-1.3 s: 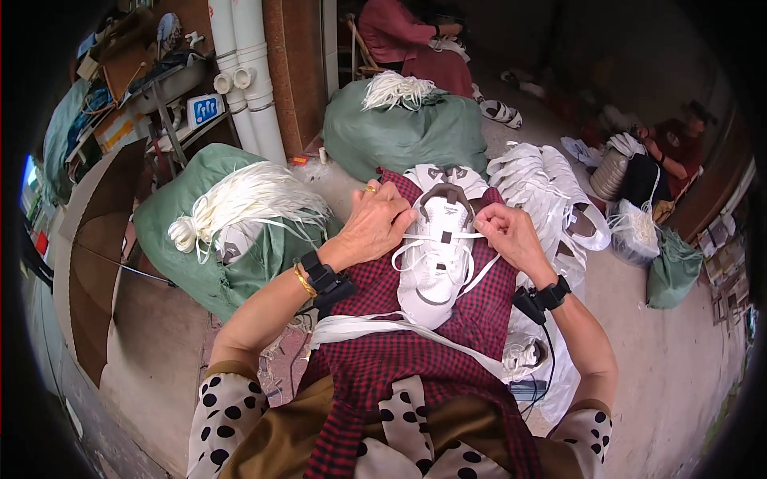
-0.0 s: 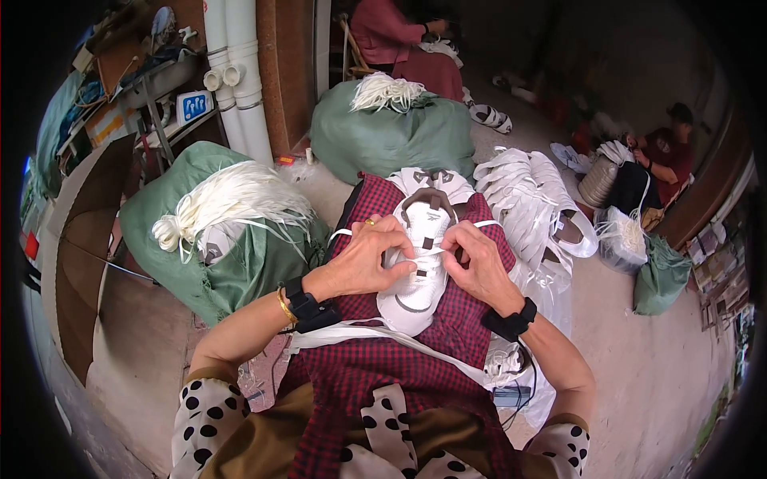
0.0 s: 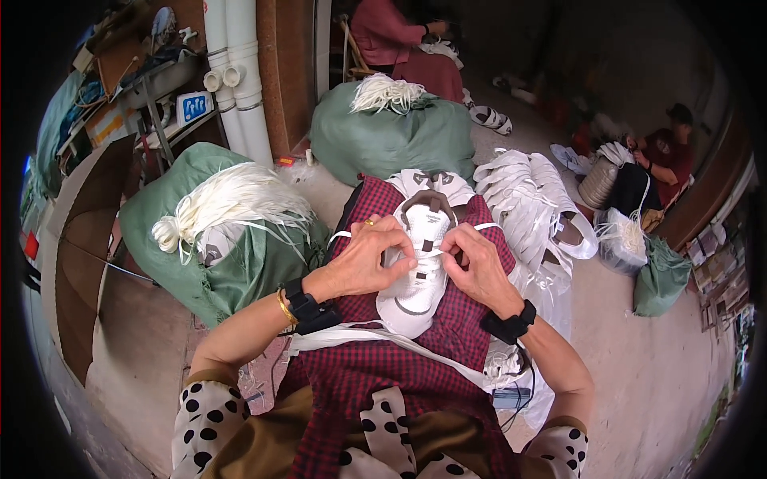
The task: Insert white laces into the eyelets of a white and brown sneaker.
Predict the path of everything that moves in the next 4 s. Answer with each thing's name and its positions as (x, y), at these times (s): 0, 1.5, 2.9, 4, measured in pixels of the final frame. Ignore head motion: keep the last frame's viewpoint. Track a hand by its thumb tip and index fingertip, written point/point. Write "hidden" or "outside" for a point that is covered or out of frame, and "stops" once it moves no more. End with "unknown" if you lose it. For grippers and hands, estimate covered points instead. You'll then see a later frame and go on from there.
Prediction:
left hand: (409, 268)/(405, 257) (392, 276)/(394, 258) (395, 246)/(399, 230) (404, 240)/(415, 229)
right hand: (446, 260)/(449, 253) (455, 235)/(461, 241) (446, 238)/(445, 226) (425, 278)/(428, 270)

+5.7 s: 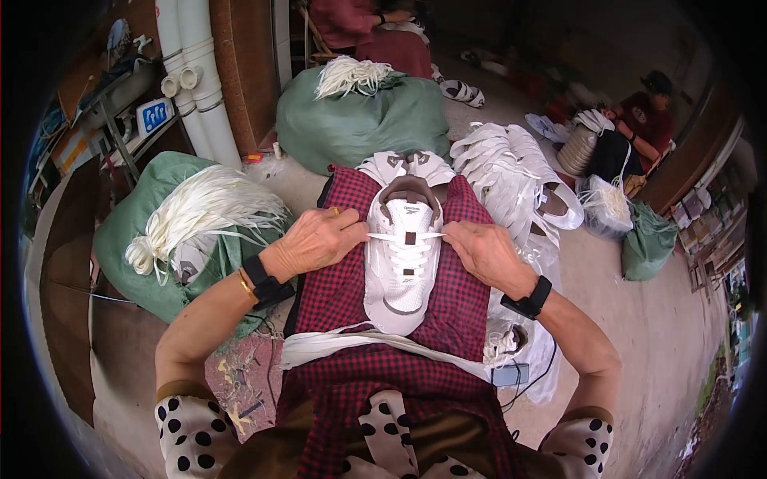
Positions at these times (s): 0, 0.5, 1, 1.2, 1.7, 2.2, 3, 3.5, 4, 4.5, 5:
white shoelace: (406, 243) (410, 239) (414, 241) (412, 239) (422, 238) (408, 241) (404, 243) (403, 244) (409, 246) (389, 246) (388, 244)
left hand: (359, 242)/(358, 232) (195, 199)/(195, 192) (194, 213)/(195, 214) (193, 234)/(194, 233) (201, 275)/(206, 279) (173, 267)/(176, 258) (362, 212)/(370, 205) (368, 231)/(374, 224) (373, 236)/(391, 206) (374, 239)/(375, 218) (378, 241)/(378, 221)
right hand: (451, 242)/(455, 234) (588, 215)/(589, 211) (619, 217)/(617, 212) (614, 218)/(614, 212) (601, 225)/(600, 219) (557, 213)/(557, 204) (440, 235)/(445, 232) (432, 241)/(436, 223) (435, 211)/(424, 198) (389, 231)/(392, 207) (392, 226)/(391, 207)

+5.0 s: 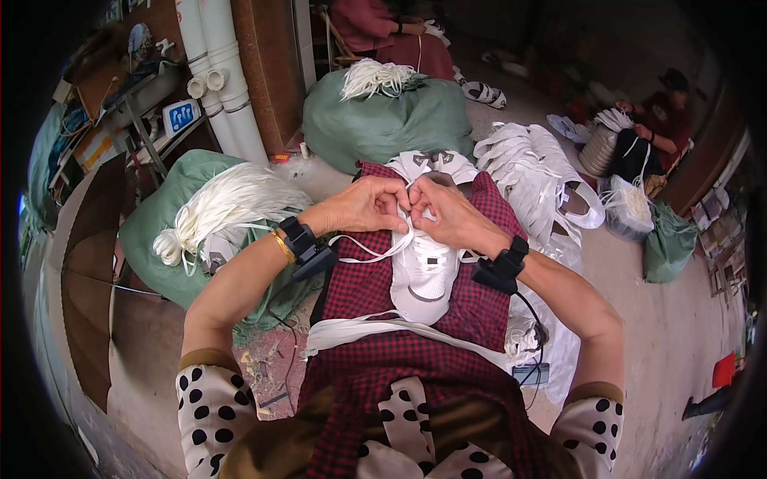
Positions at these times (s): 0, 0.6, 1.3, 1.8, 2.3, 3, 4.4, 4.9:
white shoelace: (413, 237) (433, 240) (429, 231) (441, 232) (429, 231) (445, 238) (433, 228) (433, 229)
left hand: (404, 234)/(404, 215) (377, 271)/(385, 249) (377, 220)/(381, 211) (427, 223)/(426, 221) (419, 186)/(417, 188) (437, 223)/(437, 220) (367, 203)/(373, 192) (363, 206)/(370, 196)
right hand: (418, 220)/(416, 201) (506, 205)/(505, 198) (466, 199)/(476, 212) (462, 231)/(451, 207) (458, 237)/(451, 209) (456, 231)/(453, 210) (517, 213)/(518, 212) (528, 209)/(532, 221)

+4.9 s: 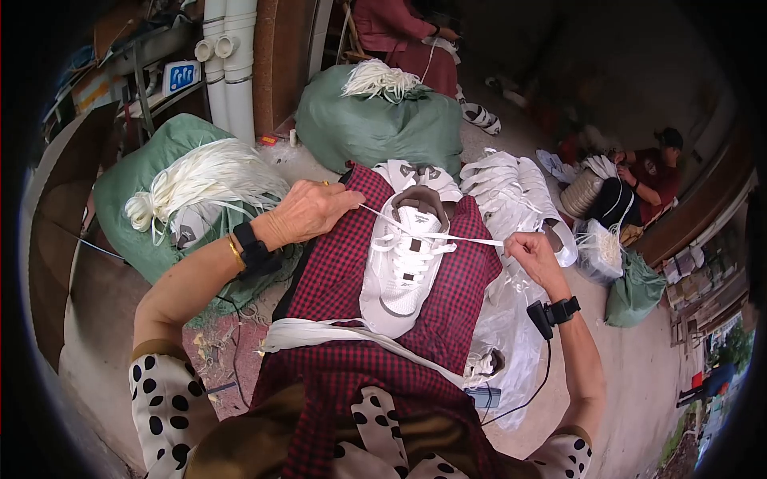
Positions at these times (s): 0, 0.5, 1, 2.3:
left hand: (346, 207)/(356, 199) (307, 200)/(313, 192) (359, 181)/(373, 175) (367, 179)/(374, 178)
right hand: (508, 240)/(509, 252) (525, 243)/(526, 241) (506, 242)/(507, 236) (447, 246)/(446, 232)

